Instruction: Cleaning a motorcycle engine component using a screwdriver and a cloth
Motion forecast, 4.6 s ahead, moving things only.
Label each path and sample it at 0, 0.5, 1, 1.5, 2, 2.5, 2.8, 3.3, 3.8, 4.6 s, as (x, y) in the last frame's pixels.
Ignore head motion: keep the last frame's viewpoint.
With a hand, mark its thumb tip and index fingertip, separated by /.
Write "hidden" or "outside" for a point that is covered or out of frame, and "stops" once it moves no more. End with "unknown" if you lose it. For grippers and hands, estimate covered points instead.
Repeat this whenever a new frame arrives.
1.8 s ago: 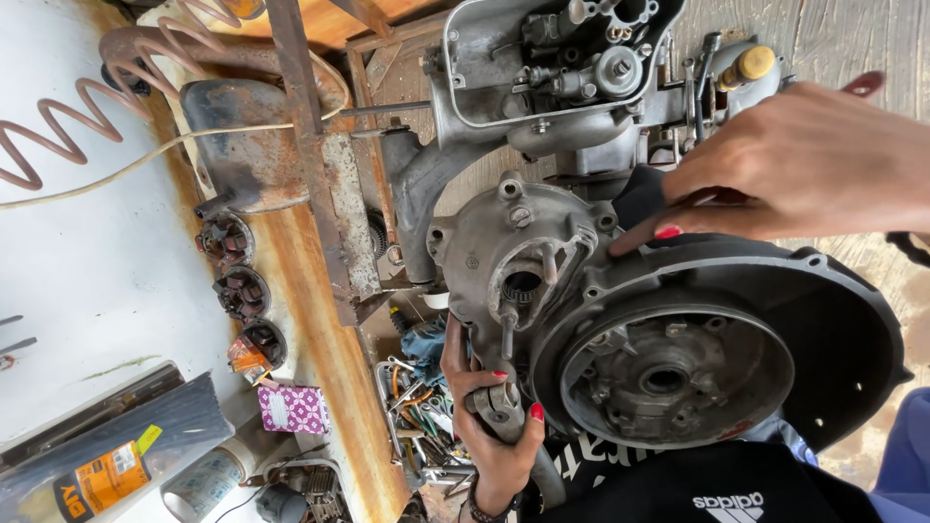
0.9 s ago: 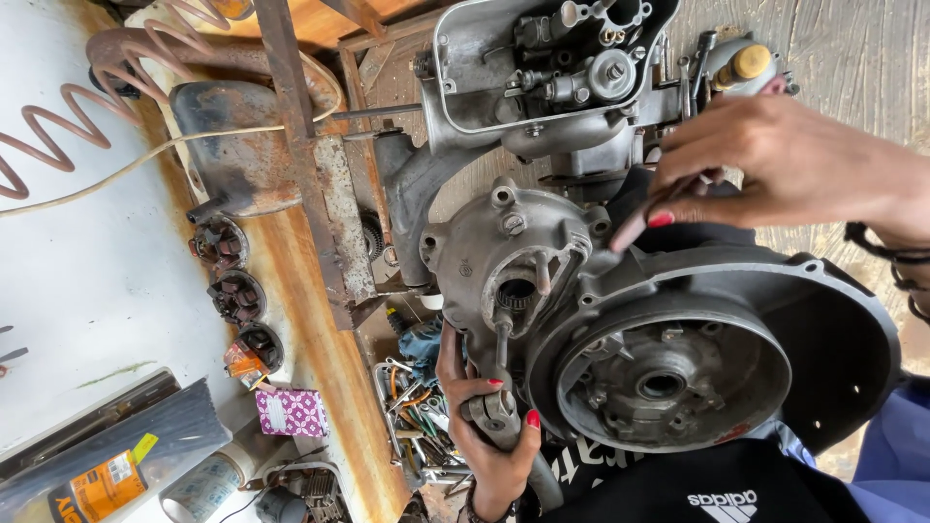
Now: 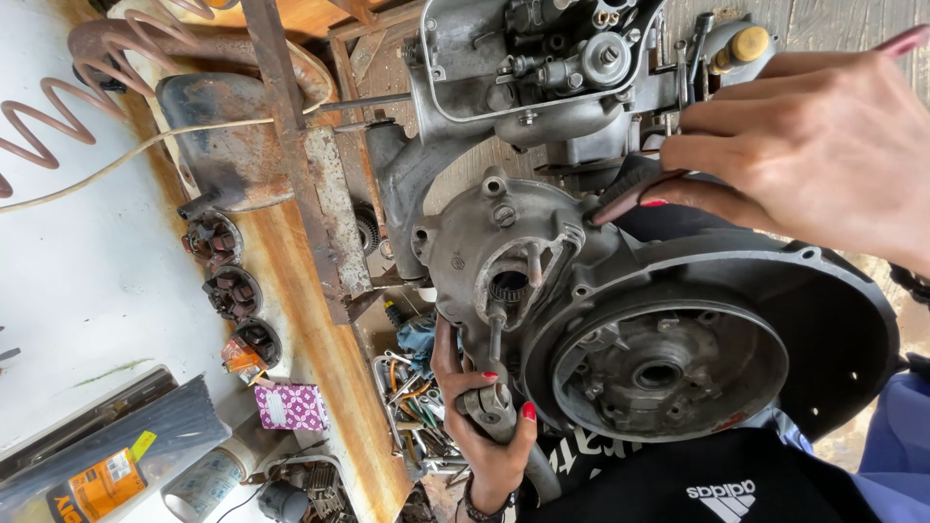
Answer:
small reddish-handled wire brush: (668, 176) (667, 181) (661, 196) (656, 189) (650, 219) (665, 210) (652, 227) (638, 224) (634, 212) (641, 210)
right hand: (653, 190)/(683, 157) (648, 200)/(684, 174) (647, 208)/(690, 180) (640, 201)/(677, 179) (636, 246)/(660, 219) (661, 224)/(676, 205) (646, 250)/(691, 224) (644, 215)/(695, 217) (628, 232)/(677, 198) (643, 221)/(663, 186)

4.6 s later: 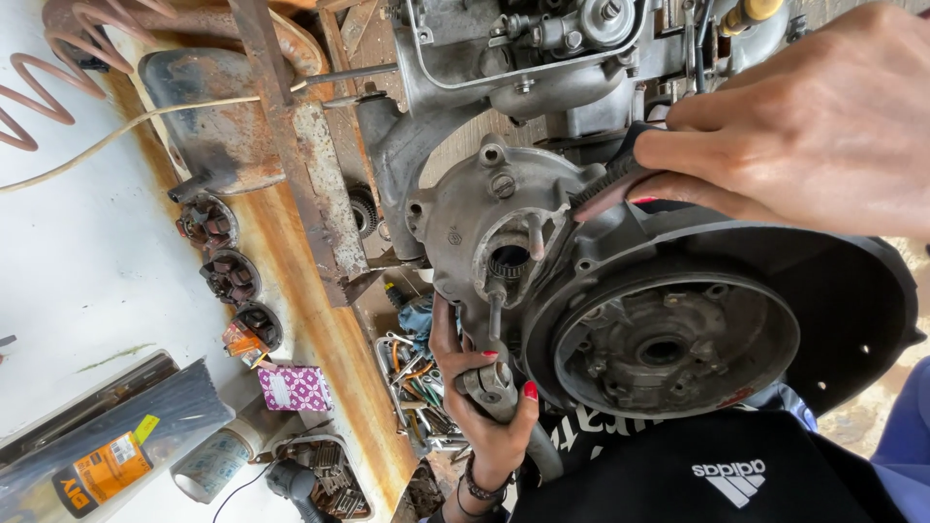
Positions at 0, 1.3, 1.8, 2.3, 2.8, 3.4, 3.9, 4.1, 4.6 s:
small reddish-handled wire brush: (641, 176) (646, 181) (640, 181) (639, 181) (650, 181) (651, 182) (614, 168) (633, 168) (633, 165)
right hand: (643, 187)/(664, 150) (643, 201)/(702, 162) (641, 203)/(682, 170) (623, 219)/(692, 165) (655, 204)/(687, 184) (658, 193)/(668, 162) (585, 233)/(653, 142) (617, 233)/(667, 155) (616, 207)/(665, 142)

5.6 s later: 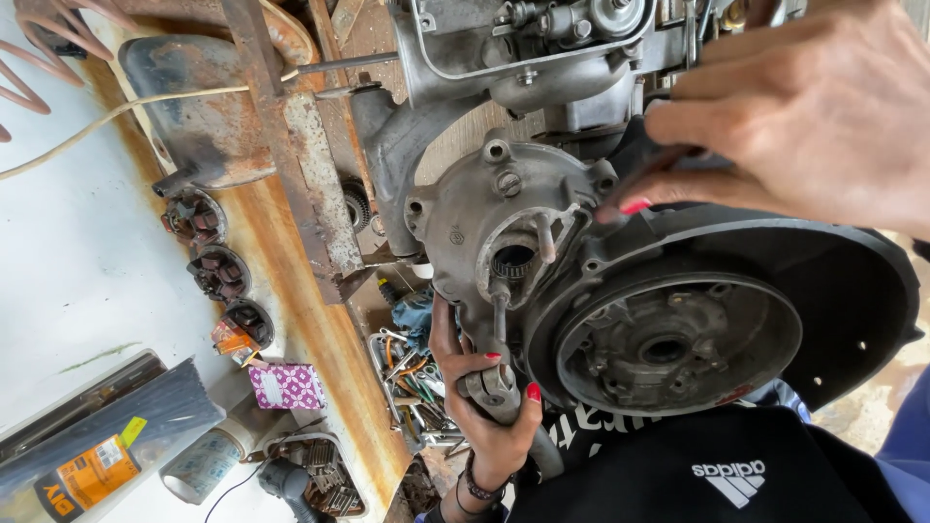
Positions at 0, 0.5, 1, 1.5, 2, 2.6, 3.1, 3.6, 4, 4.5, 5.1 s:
small reddish-handled wire brush: (661, 160) (672, 149) (658, 174) (670, 175) (658, 167) (653, 167) (647, 170) (639, 176) (673, 170) (667, 151) (674, 173)
right hand: (623, 222)/(698, 152) (617, 210)/(693, 137) (598, 213)/(704, 156) (615, 232)/(706, 169) (602, 210)/(710, 163) (607, 211)/(688, 153) (619, 213)/(689, 148) (570, 223)/(719, 172) (635, 217)/(720, 155) (622, 201)/(714, 155) (652, 203)/(662, 183)

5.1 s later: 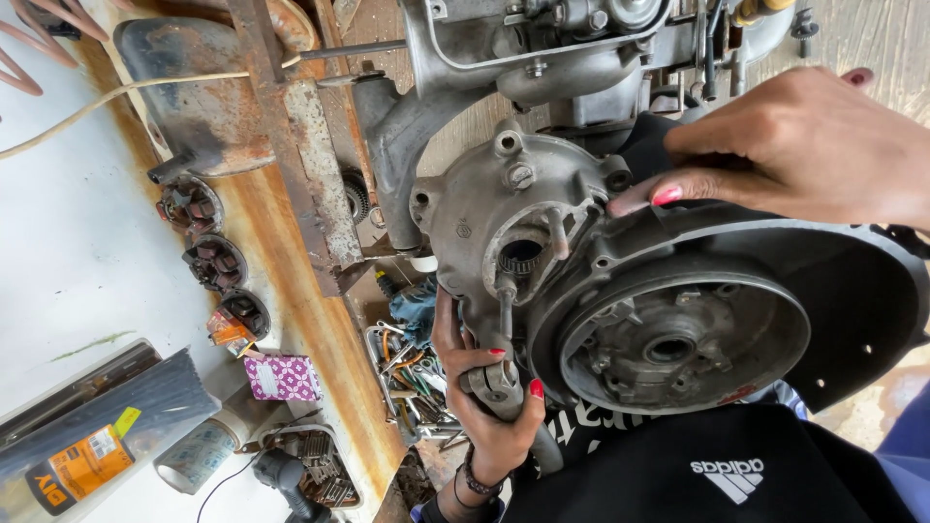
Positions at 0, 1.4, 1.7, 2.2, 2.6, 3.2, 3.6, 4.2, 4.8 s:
grey metal engine crankcase half: (644, 296) (648, 293) (650, 291) (628, 302) (620, 307) (616, 308) (613, 313) (608, 310) (604, 307)
small reddish-handled wire brush: (689, 170) (732, 181) (690, 172) (676, 218) (673, 180) (655, 180) (662, 200) (665, 208) (679, 198)
right hand: (665, 200)/(675, 179) (717, 200)/(717, 196) (689, 203)/(679, 168) (734, 187)/(732, 262) (707, 185)/(696, 188) (648, 166)/(669, 182) (683, 200)/(697, 192) (695, 218)/(694, 200) (764, 176)/(749, 202)

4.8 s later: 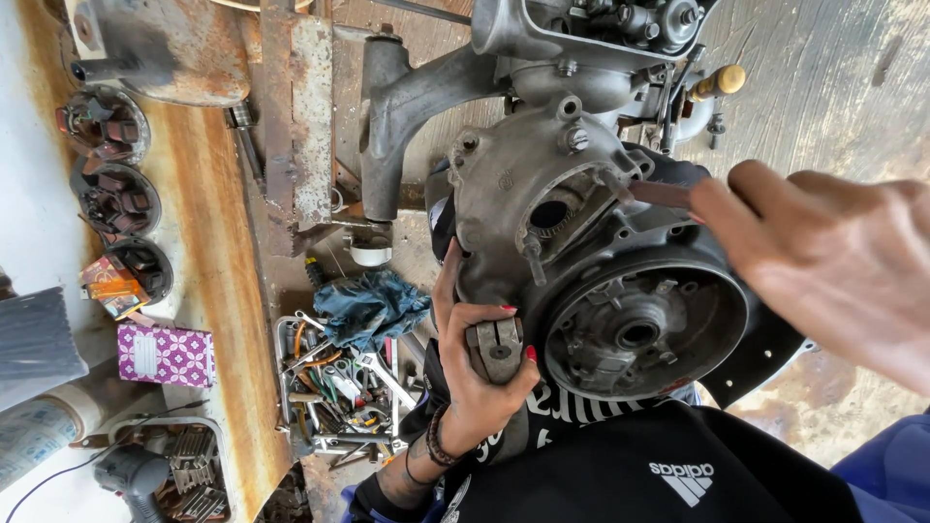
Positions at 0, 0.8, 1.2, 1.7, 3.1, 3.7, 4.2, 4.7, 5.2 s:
grey metal engine crankcase half: (625, 276) (624, 275) (627, 276) (630, 278) (629, 277) (626, 276) (631, 276) (645, 276) (649, 276)
small reddish-handled wire brush: (690, 198) (688, 204) (672, 191) (665, 198) (691, 184) (739, 165) (729, 142) (742, 129) (747, 148)
right hand: (761, 187)/(747, 206) (734, 195)/(730, 214) (696, 170)/(716, 205) (675, 218)/(683, 208) (692, 195)/(700, 188) (745, 172)/(736, 172) (729, 135)/(723, 133) (745, 116)/(748, 118) (740, 129)/(746, 139)

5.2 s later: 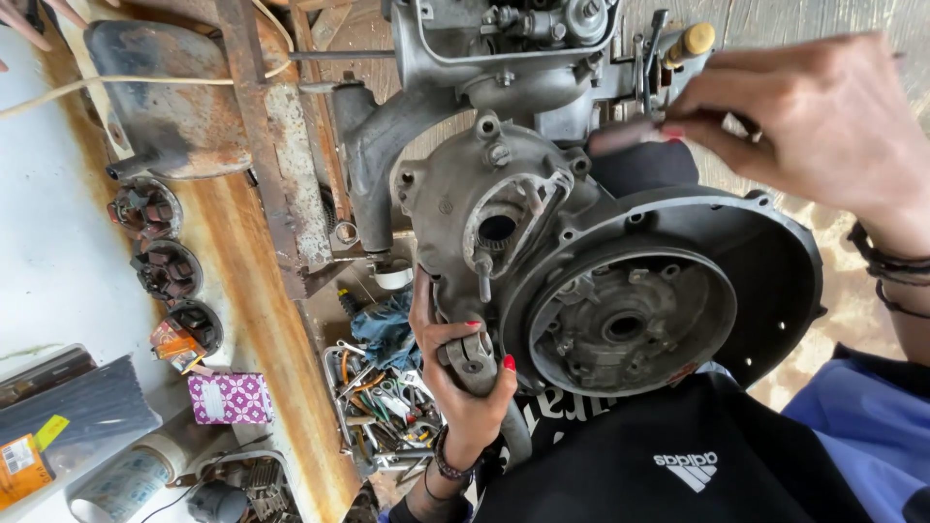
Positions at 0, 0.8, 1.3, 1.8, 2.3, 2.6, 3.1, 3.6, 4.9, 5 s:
small reddish-handled wire brush: (680, 126) (645, 179) (658, 173) (663, 137) (681, 114) (643, 138) (637, 144) (640, 148) (649, 149) (649, 148)
right hand: (667, 109)/(678, 117) (648, 197)/(643, 179) (648, 186)/(639, 178) (655, 144)/(656, 133) (665, 115)/(706, 112) (644, 133)/(649, 143) (638, 144)/(626, 168) (631, 147)/(626, 179) (637, 143)/(625, 173) (638, 144)/(623, 173)

